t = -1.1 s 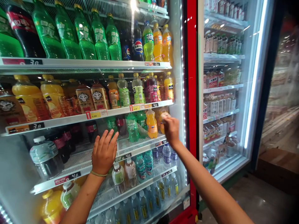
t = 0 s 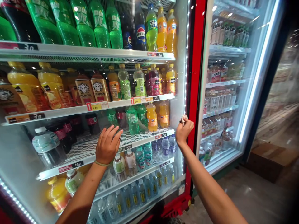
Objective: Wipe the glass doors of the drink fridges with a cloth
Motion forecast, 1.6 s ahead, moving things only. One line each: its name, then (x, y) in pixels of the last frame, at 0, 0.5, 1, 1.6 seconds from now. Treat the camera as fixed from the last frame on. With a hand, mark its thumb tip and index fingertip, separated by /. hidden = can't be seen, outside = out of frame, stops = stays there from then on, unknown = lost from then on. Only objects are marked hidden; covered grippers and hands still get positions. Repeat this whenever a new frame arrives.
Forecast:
small crumpled white cloth: (184, 119) (160, 126) (151, 135) (185, 130)
left hand: (119, 137)/(123, 131) (118, 139)/(123, 134) (121, 140)/(127, 134) (121, 150)/(125, 145)
right hand: (182, 123)/(182, 119) (159, 132)/(156, 128) (150, 141)/(148, 136) (183, 133)/(183, 129)

